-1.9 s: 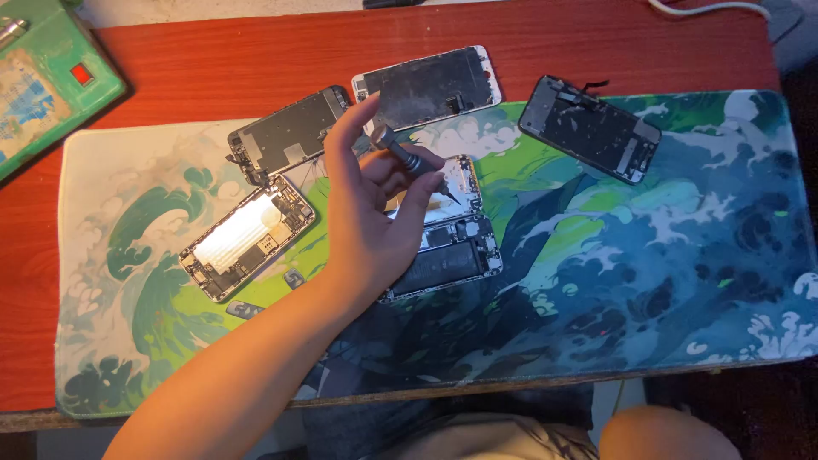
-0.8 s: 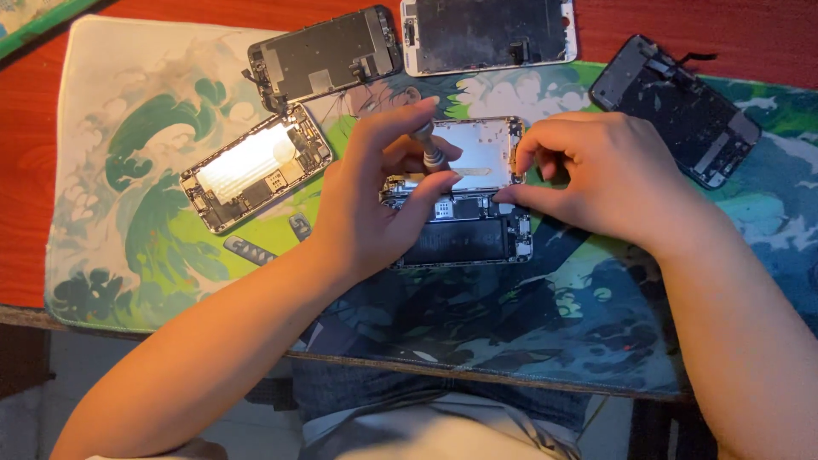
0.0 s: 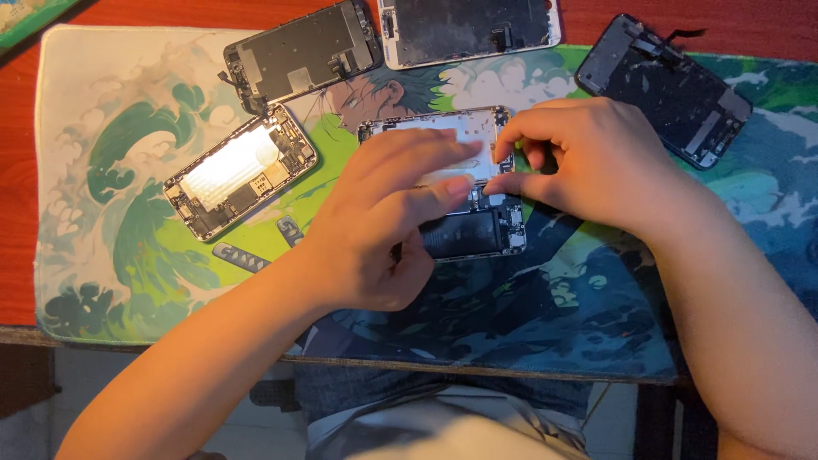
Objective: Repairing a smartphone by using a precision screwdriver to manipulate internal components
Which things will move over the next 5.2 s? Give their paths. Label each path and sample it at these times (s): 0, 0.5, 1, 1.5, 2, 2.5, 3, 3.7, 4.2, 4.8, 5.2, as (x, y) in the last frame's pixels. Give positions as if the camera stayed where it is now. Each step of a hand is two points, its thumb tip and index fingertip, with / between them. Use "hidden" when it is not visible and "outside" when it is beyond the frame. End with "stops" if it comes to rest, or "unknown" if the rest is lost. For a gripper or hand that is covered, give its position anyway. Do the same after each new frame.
silver precision screwdriver: (401, 208) (395, 242) (440, 187) (439, 169) (431, 160) (431, 162) (431, 159) (420, 153) (429, 159) (431, 159) (401, 245)
left hand: (395, 221)/(465, 189) (411, 207)/(465, 161) (445, 199)/(456, 158) (441, 188)/(448, 136) (441, 185)/(434, 127) (438, 188)/(435, 126) (439, 187)/(433, 123) (431, 180)/(414, 112) (436, 184)/(431, 119) (435, 184)/(432, 121) (421, 203)/(471, 172)
right hand: (486, 192)/(500, 161) (494, 190)/(502, 163) (492, 189)/(501, 162) (488, 190)/(503, 165) (490, 192)/(504, 164) (493, 191)/(505, 166) (492, 192)/(503, 166) (490, 186)/(494, 160) (482, 272)/(506, 222) stops

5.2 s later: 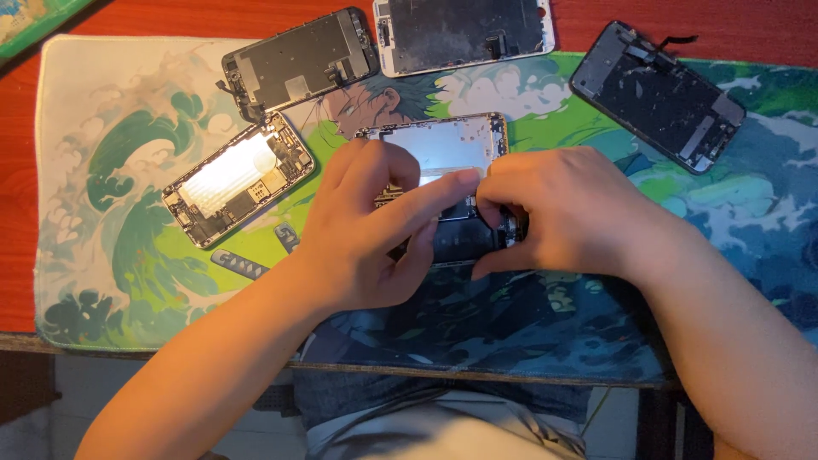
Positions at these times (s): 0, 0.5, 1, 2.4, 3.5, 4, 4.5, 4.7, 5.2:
silver precision screwdriver: (397, 250) (438, 188) (433, 179) (426, 167) (422, 161) (472, 178) hidden hidden hidden
left hand: (417, 208)/(466, 178) (437, 202)/(449, 160) (435, 197)/(443, 148) (433, 191)/(428, 132) (442, 189)/(405, 123) (478, 201)/(482, 138) (436, 234)/(521, 216) (438, 241)/(508, 206) (482, 222)/(513, 186)
right hand: (477, 272)/(498, 224) (478, 273)/(500, 227) (479, 272)/(497, 226) (482, 274)/(495, 227) (498, 182)/(495, 181) (513, 201)/(513, 196) (521, 194)/(522, 202) (502, 203)/(519, 196) (508, 203)/(520, 195)

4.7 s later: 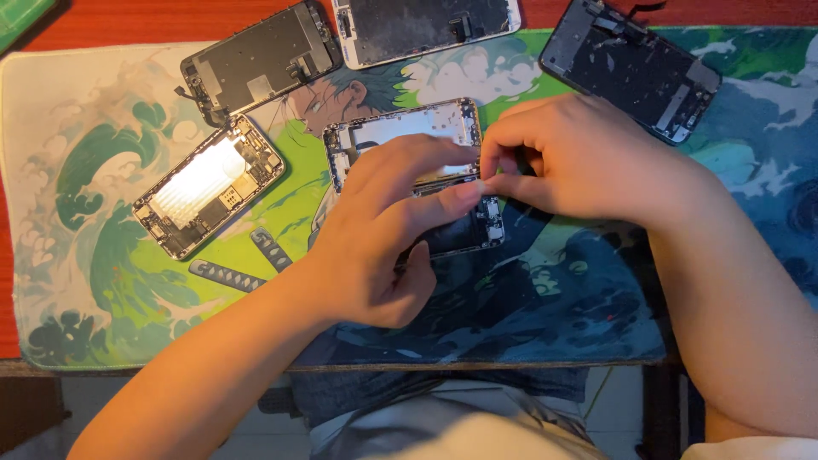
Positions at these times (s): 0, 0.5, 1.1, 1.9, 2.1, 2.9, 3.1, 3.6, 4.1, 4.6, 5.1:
silver precision screwdriver: hidden hidden (429, 180) (445, 170) (448, 170) (462, 183) (465, 187) (475, 196) (437, 165) (424, 153) (482, 162)
left hand: (411, 234)/(473, 194) (455, 211)/(479, 173) (440, 205)/(415, 146) (455, 197)/(443, 130) (458, 198)/(449, 133) (432, 241)/(495, 185) (441, 216)/(488, 170) (462, 206)/(483, 167) (448, 194)/(426, 126) (439, 181)/(403, 110) (486, 189)/(493, 125)
right hand: (479, 191)/(496, 183) (486, 190)/(497, 181) (473, 200)/(464, 189) (494, 181)/(494, 180) (494, 195)/(495, 194) (496, 188)/(510, 188) (484, 194)/(519, 187) (492, 192)/(507, 193) (477, 207)/(481, 204) (505, 138)/(498, 141) (502, 163)/(496, 162)

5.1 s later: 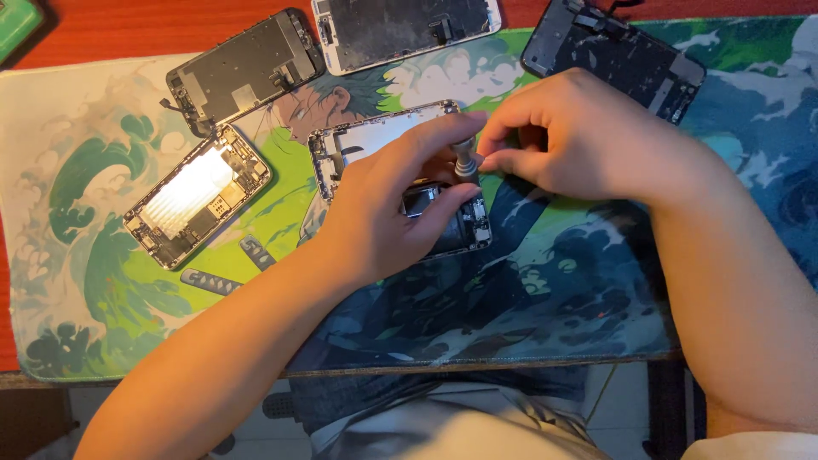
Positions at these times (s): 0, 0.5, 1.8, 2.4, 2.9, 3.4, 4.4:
right hand: (488, 162)/(483, 161) (488, 180)/(493, 172) stops

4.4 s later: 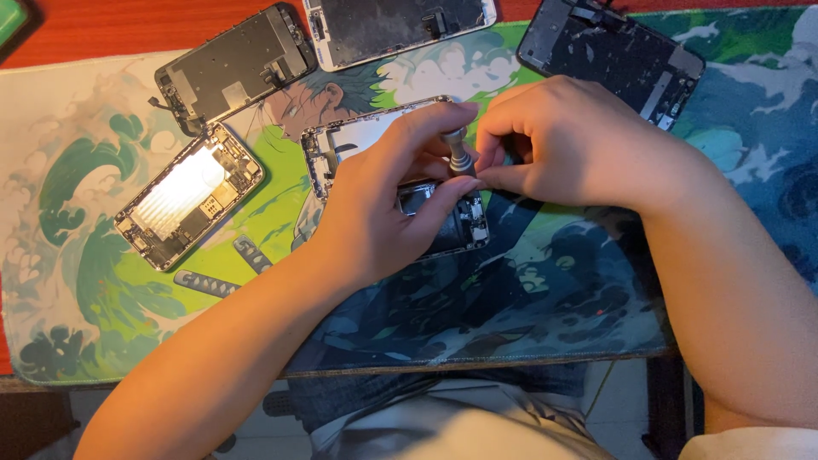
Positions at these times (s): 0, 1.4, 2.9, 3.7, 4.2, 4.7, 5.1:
silver precision screwdriver: (460, 158) (396, 122) hidden hidden (469, 192) (472, 186) (471, 185)
left hand: (469, 181)/(464, 116) (420, 144)/(360, 71) (437, 249)/(520, 220) (466, 226)/(524, 211) (471, 212)/(484, 158) (476, 210)/(486, 151) (475, 211)/(480, 150)
right hand: (484, 180)/(491, 172) (465, 178)/(480, 167) (509, 188)/(510, 185) (495, 181)/(504, 190) (494, 183)/(505, 178) (489, 181)/(501, 178) (489, 182)/(497, 177)

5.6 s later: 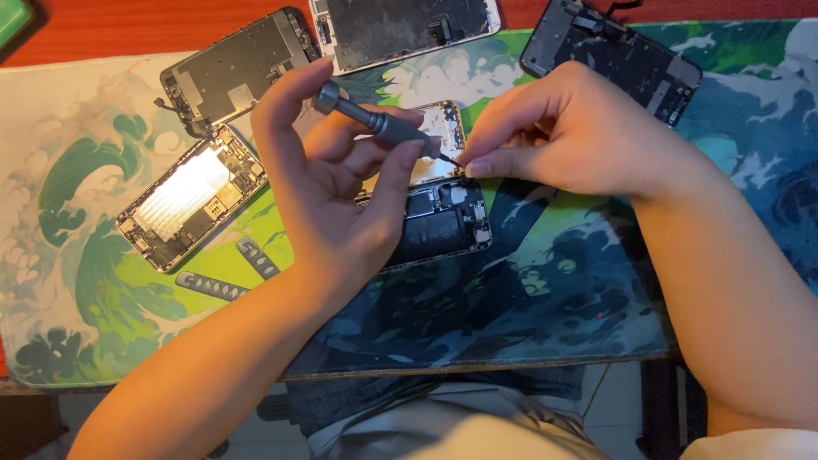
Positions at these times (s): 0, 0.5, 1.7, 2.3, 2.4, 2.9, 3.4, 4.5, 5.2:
silver precision screwdriver: (386, 126) (393, 128) (488, 198) hidden hidden hidden (430, 144) (468, 162) (471, 166)
left hand: (411, 148)/(330, 81) (423, 154)/(346, 86) (484, 215)/(505, 168) (443, 240)/(537, 210) (458, 226)/(531, 203) (479, 224)/(528, 205) (455, 187)/(410, 94) (475, 190)/(465, 123) (477, 193)/(471, 133)
right hand: (471, 177)/(459, 162) (464, 182)/(464, 172) (518, 185)/(515, 184) (493, 188)/(506, 187) (493, 187)/(505, 190) (484, 189)/(507, 196) (481, 183)/(485, 187) (484, 168)/(491, 173) (488, 175)/(501, 176)

